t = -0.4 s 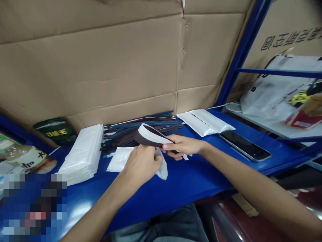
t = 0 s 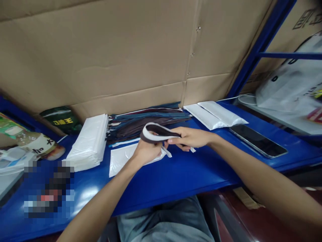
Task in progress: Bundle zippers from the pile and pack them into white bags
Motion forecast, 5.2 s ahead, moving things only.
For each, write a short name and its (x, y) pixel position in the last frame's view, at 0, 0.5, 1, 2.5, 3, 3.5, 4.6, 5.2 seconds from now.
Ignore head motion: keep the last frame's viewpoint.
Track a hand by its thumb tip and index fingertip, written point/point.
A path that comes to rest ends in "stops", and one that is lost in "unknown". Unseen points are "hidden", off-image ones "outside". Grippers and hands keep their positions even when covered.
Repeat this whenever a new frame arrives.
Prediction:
folded bundle of brown and white zippers: (161, 134) (162, 129) (173, 138) (170, 134) (165, 141) (165, 143) hidden hidden
white padded bag: (132, 159) (141, 153) (132, 152) (131, 155) (133, 156) (133, 156) (139, 152) (136, 154)
left hand: (162, 142)/(164, 145) (163, 162)/(161, 134) (156, 151)/(153, 133) (156, 149)/(151, 142) (159, 153)/(153, 145) (159, 155)/(155, 146) (148, 148)/(141, 153) (155, 149)/(154, 148)
right hand: (169, 142)/(166, 144) (168, 139)/(174, 141) (180, 143)/(186, 144) (176, 137)/(174, 130) (164, 148)/(161, 143) (162, 148)/(159, 151) (162, 146)/(169, 147) (159, 144)/(157, 146)

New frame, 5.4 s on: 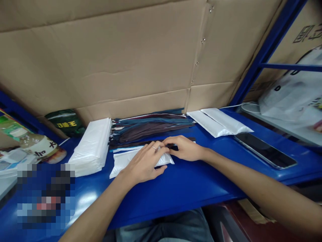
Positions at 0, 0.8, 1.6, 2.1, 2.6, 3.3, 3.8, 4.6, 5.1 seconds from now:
white padded bag: (142, 160) (137, 159) (251, 95) (234, 114) (229, 115) stops
left hand: (164, 166)/(171, 154) (160, 152)/(168, 147) (163, 153)/(166, 146) (152, 144)/(153, 142) (125, 147)/(133, 143) (112, 148)/(121, 147) (114, 145)/(119, 146) (148, 149)/(150, 149) (148, 147)/(152, 145)
right hand: (168, 151)/(163, 151) (167, 149)/(162, 144) (257, 69)/(263, 74) (226, 101)/(240, 100) (202, 104)/(202, 103) (164, 138)/(161, 138) (165, 137)/(161, 137) (152, 151)/(152, 150) (152, 149)/(151, 153)

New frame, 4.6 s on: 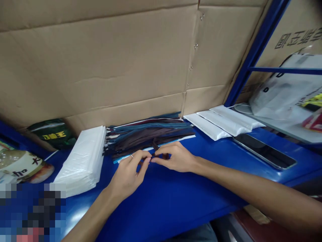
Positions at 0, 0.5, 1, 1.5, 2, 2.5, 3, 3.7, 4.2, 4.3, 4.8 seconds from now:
brown zipper: (156, 149) (153, 148) (154, 150) (152, 153) (150, 129) (153, 134) (154, 144) (154, 148) (157, 160) stops
left hand: (148, 160)/(151, 159) (148, 157)/(152, 155) (152, 162)/(154, 161) (148, 156)/(150, 157) (106, 140)/(105, 138) (142, 155)/(140, 156) (149, 161)/(149, 161) (110, 155)/(106, 159) (117, 165)/(106, 173) (115, 156)/(109, 162) (113, 153)/(114, 154)
right hand: (153, 161)/(152, 159) (153, 158)/(151, 163) (152, 162)/(154, 166) (158, 154)/(160, 156) (193, 124)/(192, 124) (166, 142)/(164, 144) (160, 163)/(154, 165) (199, 142)/(192, 140) unknown

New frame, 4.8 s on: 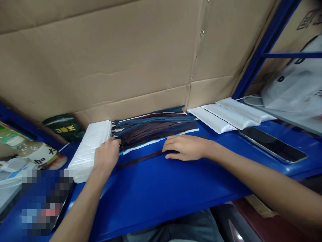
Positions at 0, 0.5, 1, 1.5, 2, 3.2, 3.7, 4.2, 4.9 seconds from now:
navy zipper: hidden (140, 142) (154, 142) (157, 138) (150, 122) (151, 144) (155, 134) (162, 150) (161, 151)
left hand: (118, 145)/(119, 147) (141, 143)/(141, 140) (154, 154)/(157, 150) (145, 149)/(149, 146) (104, 133)/(104, 133) (151, 153)/(151, 154) (114, 147)/(111, 151) (121, 168)/(111, 175) (127, 151)/(126, 150)
right hand: (167, 159)/(164, 156) (160, 156)/(153, 151) (158, 154)/(159, 156) (165, 142)/(168, 143) (195, 115)/(193, 116) (163, 149)/(154, 146) (202, 122)/(197, 122) (204, 133)/(202, 132) (183, 134)/(180, 126)

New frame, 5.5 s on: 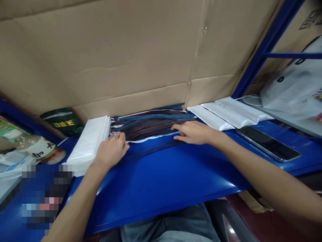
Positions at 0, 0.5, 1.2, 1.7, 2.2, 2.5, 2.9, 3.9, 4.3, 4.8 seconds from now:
white zipper: (159, 136) (157, 136) (154, 134) (155, 134) (155, 138) (150, 138) (154, 136) (157, 148) stops
left hand: (125, 143)/(124, 143) (142, 141)/(143, 142) (138, 141)/(139, 140) (121, 132)/(121, 128) (153, 153)/(152, 149) (152, 152)/(153, 154) (127, 143)/(121, 151) (119, 148)/(115, 152) (120, 144)/(122, 141) (129, 137)/(130, 134)
right hand: (176, 138)/(173, 131) (156, 154)/(152, 148) (171, 130)/(170, 133) (191, 123)/(191, 126) (166, 149)/(158, 154) (166, 150)/(158, 157) (186, 130)/(178, 134) (193, 125)/(200, 125) (178, 129)/(185, 131) (170, 140)/(172, 141)

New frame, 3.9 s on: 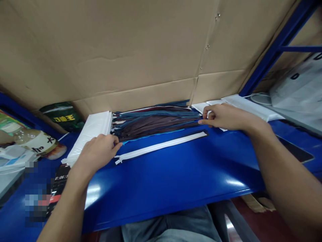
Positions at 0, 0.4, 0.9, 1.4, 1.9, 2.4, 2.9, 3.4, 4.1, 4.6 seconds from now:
brown zipper: hidden hidden (153, 130) (165, 138) (162, 142) (162, 143) (162, 143) (162, 144) (163, 140) (163, 139)
left hand: (122, 144)/(117, 149) (123, 140)/(124, 138) (133, 133)/(133, 131) (159, 146)/(162, 144) (159, 145)/(161, 142) (161, 148)/(164, 141) (161, 148)/(163, 139) (161, 145)/(161, 142) stops
right hand: (200, 123)/(207, 123) (184, 127)/(192, 129) (175, 137)/(178, 139) (163, 146)/(164, 149) (163, 147)/(163, 142) (165, 147)/(165, 148) (165, 147)/(167, 149) (165, 148)/(161, 146) (164, 147)/(164, 147) (168, 143)/(163, 146)

